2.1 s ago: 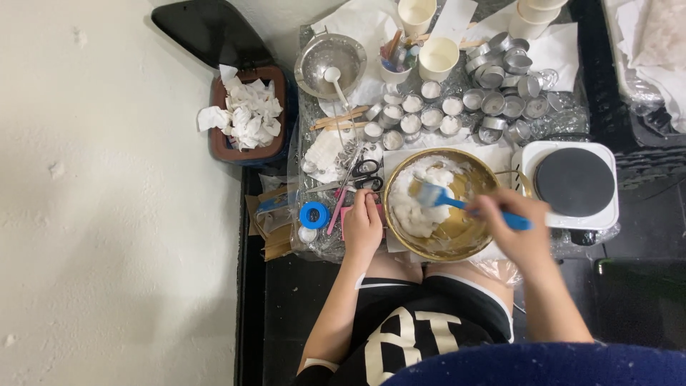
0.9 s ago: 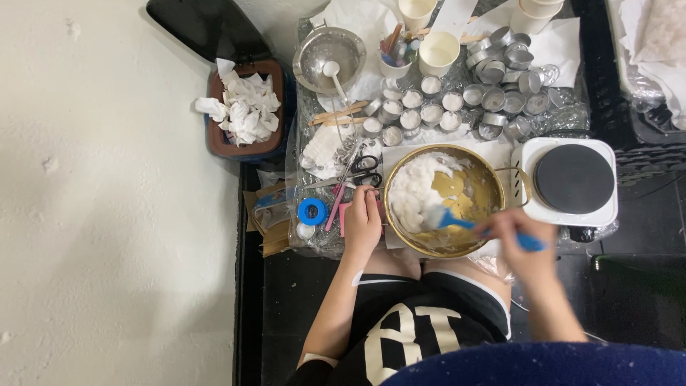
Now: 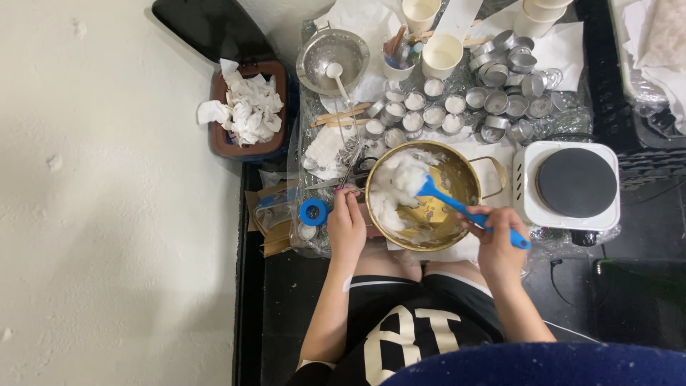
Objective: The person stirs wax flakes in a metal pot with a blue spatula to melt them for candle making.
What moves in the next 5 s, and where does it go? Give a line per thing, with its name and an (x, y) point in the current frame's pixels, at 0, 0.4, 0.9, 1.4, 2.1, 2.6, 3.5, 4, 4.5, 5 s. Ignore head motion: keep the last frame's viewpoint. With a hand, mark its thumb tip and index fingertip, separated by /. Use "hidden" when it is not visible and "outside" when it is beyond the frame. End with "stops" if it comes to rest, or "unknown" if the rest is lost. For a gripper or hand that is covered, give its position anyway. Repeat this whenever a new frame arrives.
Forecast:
blue silicone spatula: (463, 208) (448, 223) (512, 222) (452, 248) (441, 253) (449, 217) (488, 235) (502, 225) (487, 224) (470, 224)
gold metal pot with wax: (423, 195) (426, 194) (428, 196) (431, 194) (432, 195) (432, 193) (434, 194) (436, 195) stops
left hand: (352, 195)/(354, 191) (354, 194)/(356, 192) (356, 194)/(359, 191) (356, 190)/(359, 184) (356, 193)/(359, 186) (357, 195)/(358, 189) (361, 193)/(362, 189) (364, 195)/(365, 191) (361, 194)/(364, 191) (369, 196)/(370, 191)
right hand: (502, 212)/(490, 225) (450, 251)/(459, 248) (541, 223)/(528, 238) (466, 248)/(468, 262) (447, 267)/(458, 274) (488, 209)/(461, 228) (504, 241)/(492, 246) (544, 221)/(515, 239) (525, 214)/(502, 235) (486, 217)/(476, 231)

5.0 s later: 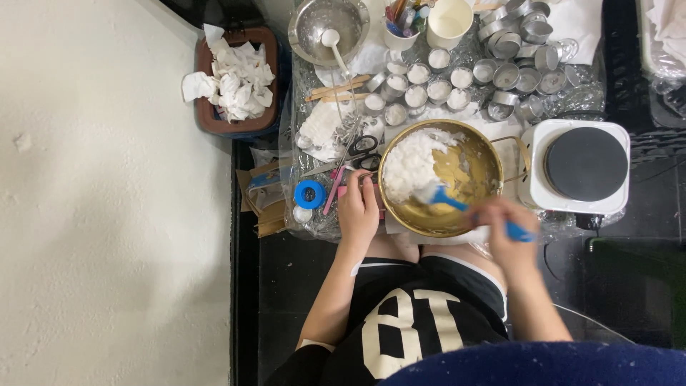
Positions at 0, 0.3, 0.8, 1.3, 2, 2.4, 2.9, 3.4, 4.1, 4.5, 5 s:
blue silicone spatula: (472, 210) (490, 199) (516, 187) (485, 159) (504, 168) (502, 181) (456, 139) (457, 149) (467, 169) (484, 200) (458, 184)
left hand: (368, 179)/(368, 174) (370, 181)/(368, 175) (372, 182)/(368, 176) (382, 186)/(369, 178) (387, 184)/(370, 176) (385, 184)/(370, 174) (389, 188)/(374, 179) (381, 183)/(372, 176) (382, 183)/(373, 178) stops
right hand: (489, 203)/(477, 218) (543, 195)/(517, 210) (561, 172)/(538, 191) (502, 139)/(493, 150) (518, 151)/(512, 160) (529, 161)/(510, 177) (454, 124)/(452, 130) (455, 139)/(450, 144) (484, 156)/(472, 176) (500, 190)/(483, 206) (465, 190)/(461, 198)

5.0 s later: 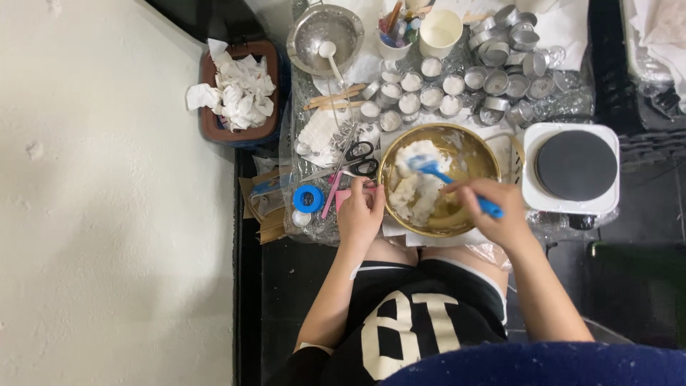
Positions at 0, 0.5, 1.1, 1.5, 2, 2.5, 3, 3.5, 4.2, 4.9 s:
blue silicone spatula: (454, 186) (495, 195) (503, 210) (498, 215) (460, 220) (476, 211) (506, 213) (475, 211) (520, 199) (504, 176)
right hand: (462, 191)/(458, 199) (515, 188)/(499, 213) (520, 200)/(502, 224) (520, 201)/(502, 228) (465, 216)/(458, 226) (485, 206)/(472, 218) (532, 198)/(515, 230) (483, 205)/(471, 218) (538, 183)/(521, 201) (514, 161)/(500, 179)

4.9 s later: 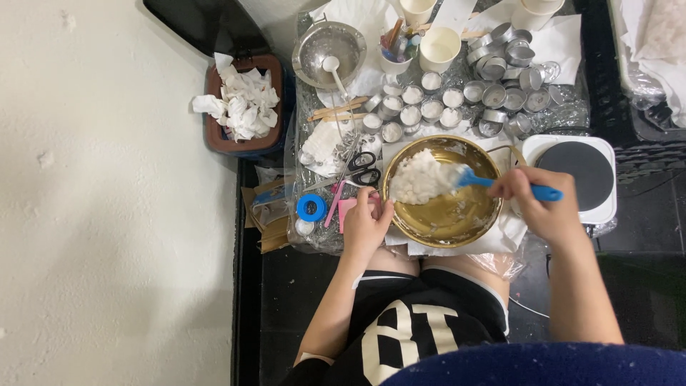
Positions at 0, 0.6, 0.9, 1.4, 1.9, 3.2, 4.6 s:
blue silicone spatula: (502, 186) (473, 176) (521, 191) (496, 192) (472, 218) (513, 215) (495, 213)
left hand: (391, 203)/(376, 195) (391, 203)/(377, 194) (390, 201)/(376, 192) (391, 201)/(377, 193) (391, 201)/(378, 194) (343, 174)/(340, 172) (441, 212)/(436, 215)
right hand: (512, 171)/(498, 189) (469, 175)/(465, 178) (523, 203)/(525, 187) (508, 204)/(502, 204) (480, 226)/(476, 230) (600, 240)/(550, 241) (573, 243)/(530, 251)

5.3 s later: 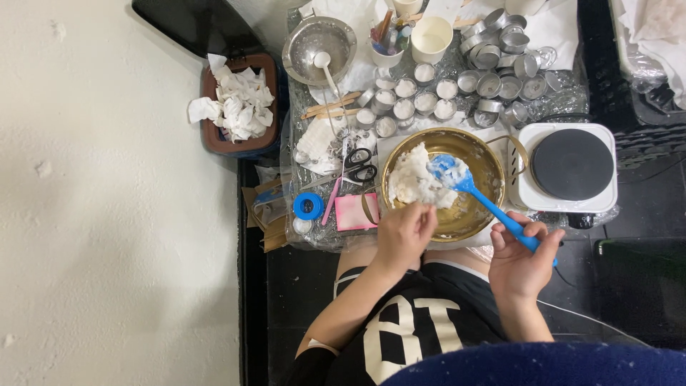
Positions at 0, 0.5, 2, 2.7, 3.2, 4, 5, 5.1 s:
blue silicone spatula: (491, 207) (480, 206) (472, 221) (505, 208) (493, 212) (490, 215) (480, 223) (472, 225)
thin metal scraper: (437, 200) (444, 198) (441, 198) (428, 188) (454, 198) (444, 204) (432, 198) (446, 199)
left hand: (433, 207)/(426, 216) (438, 207)/(430, 214) (437, 208)/(428, 218) (423, 201)/(416, 209) (449, 207)/(438, 216) (437, 214)/(427, 221) (426, 204)/(419, 213) (436, 207)/(425, 216)
right hand: (566, 233)/(527, 238) (549, 234)/(523, 242) (542, 243)/(507, 245) (575, 243)/(536, 248) (571, 246)/(530, 257) (542, 249)/(527, 250) (522, 257)/(508, 261) (515, 264)/(502, 268)

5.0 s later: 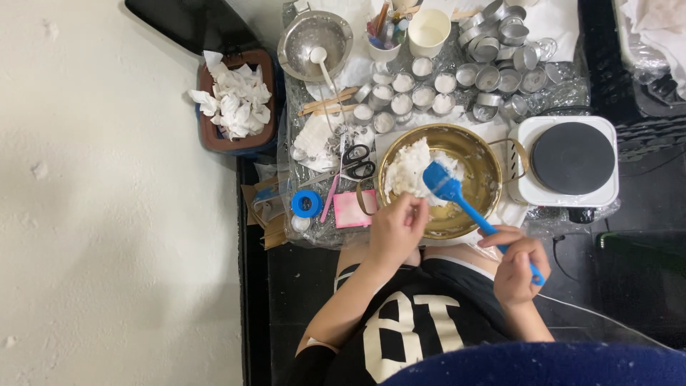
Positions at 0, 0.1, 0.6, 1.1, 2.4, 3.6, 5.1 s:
blue silicone spatula: (478, 219) (471, 221) (486, 219) (548, 211) (532, 225) (499, 236) (499, 171)
thin metal scraper: (429, 194) (443, 195) (404, 171) (344, 160) (346, 145) stops
left hand: (423, 200)/(416, 209) (433, 204)/(423, 213) (399, 184)/(391, 191) (369, 179)/(367, 178) (372, 180)/(378, 170) (382, 198)/(379, 187) (409, 230)/(384, 202)
right hand: (521, 252)/(508, 256) (514, 260)/(501, 263) (525, 246)/(519, 243) (564, 241)/(567, 235) (569, 246)/(563, 252) (533, 262)/(530, 262) (494, 191)/(497, 182)

